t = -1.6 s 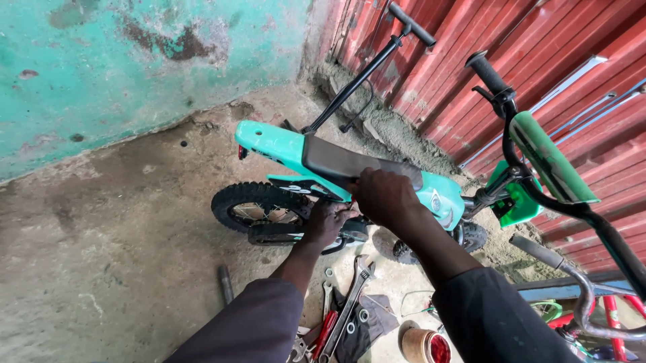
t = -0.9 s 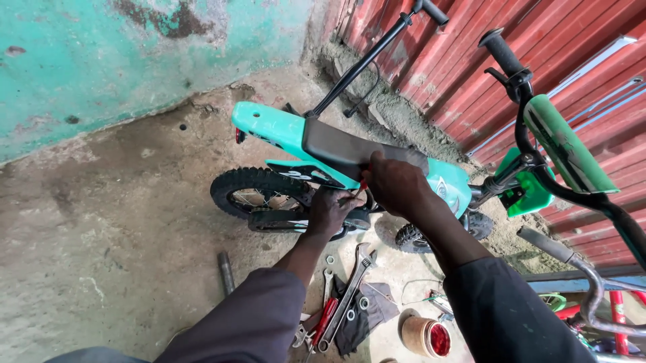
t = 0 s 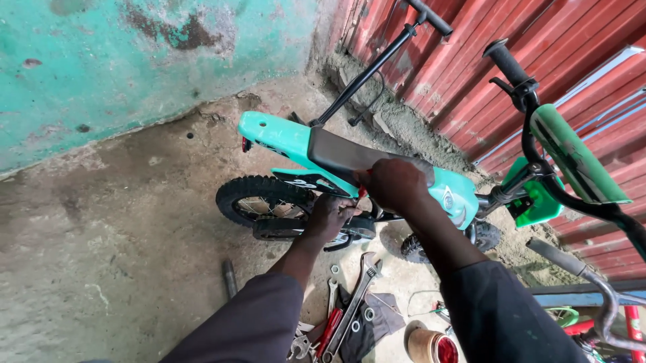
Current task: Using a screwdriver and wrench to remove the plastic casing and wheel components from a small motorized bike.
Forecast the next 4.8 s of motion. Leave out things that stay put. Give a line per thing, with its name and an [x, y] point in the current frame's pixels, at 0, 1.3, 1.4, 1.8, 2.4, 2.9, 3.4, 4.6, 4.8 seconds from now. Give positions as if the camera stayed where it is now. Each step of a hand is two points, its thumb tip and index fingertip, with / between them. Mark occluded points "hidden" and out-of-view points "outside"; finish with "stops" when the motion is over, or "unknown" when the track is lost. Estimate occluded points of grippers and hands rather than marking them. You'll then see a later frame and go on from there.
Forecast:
red-handled screwdriver: [361, 194] [367, 188] [366, 189] [369, 189] [367, 188] [371, 187] stops
right hand: [352, 174]/[379, 185] [375, 180]/[384, 182] [375, 179]/[384, 181] [370, 171]/[377, 170] [366, 168]/[382, 169] [368, 179]/[372, 174] stops

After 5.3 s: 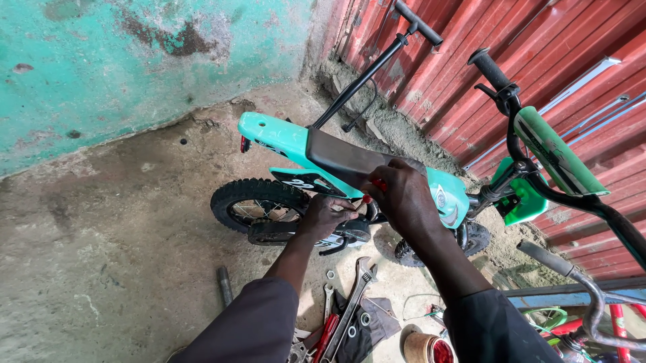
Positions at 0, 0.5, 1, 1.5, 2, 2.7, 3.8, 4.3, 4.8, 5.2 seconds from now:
red-handled screwdriver: [367, 198] [362, 198] [358, 194] [356, 196] [358, 193] [358, 196] hidden [353, 191] [356, 192] [359, 193]
right hand: [364, 188]/[367, 183] [351, 189]/[369, 185] [354, 181]/[373, 182] [353, 190]/[352, 184] [357, 191]/[360, 181] [348, 161]/[380, 156] [349, 134]/[352, 167] [353, 151]/[351, 182] [340, 127]/[339, 158] [344, 161]/[358, 189]

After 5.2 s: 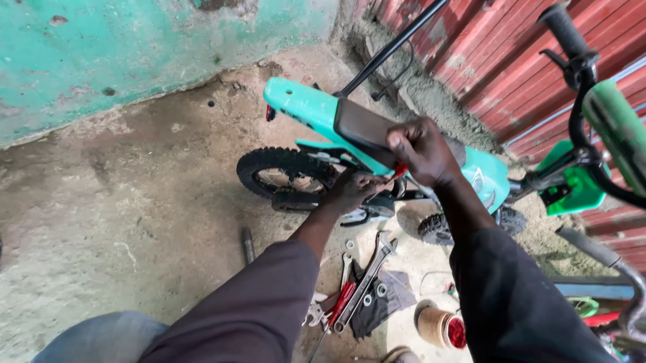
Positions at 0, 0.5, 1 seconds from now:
right hand: [387, 135]/[399, 165] [386, 126]/[392, 159] [371, 128]/[374, 151]

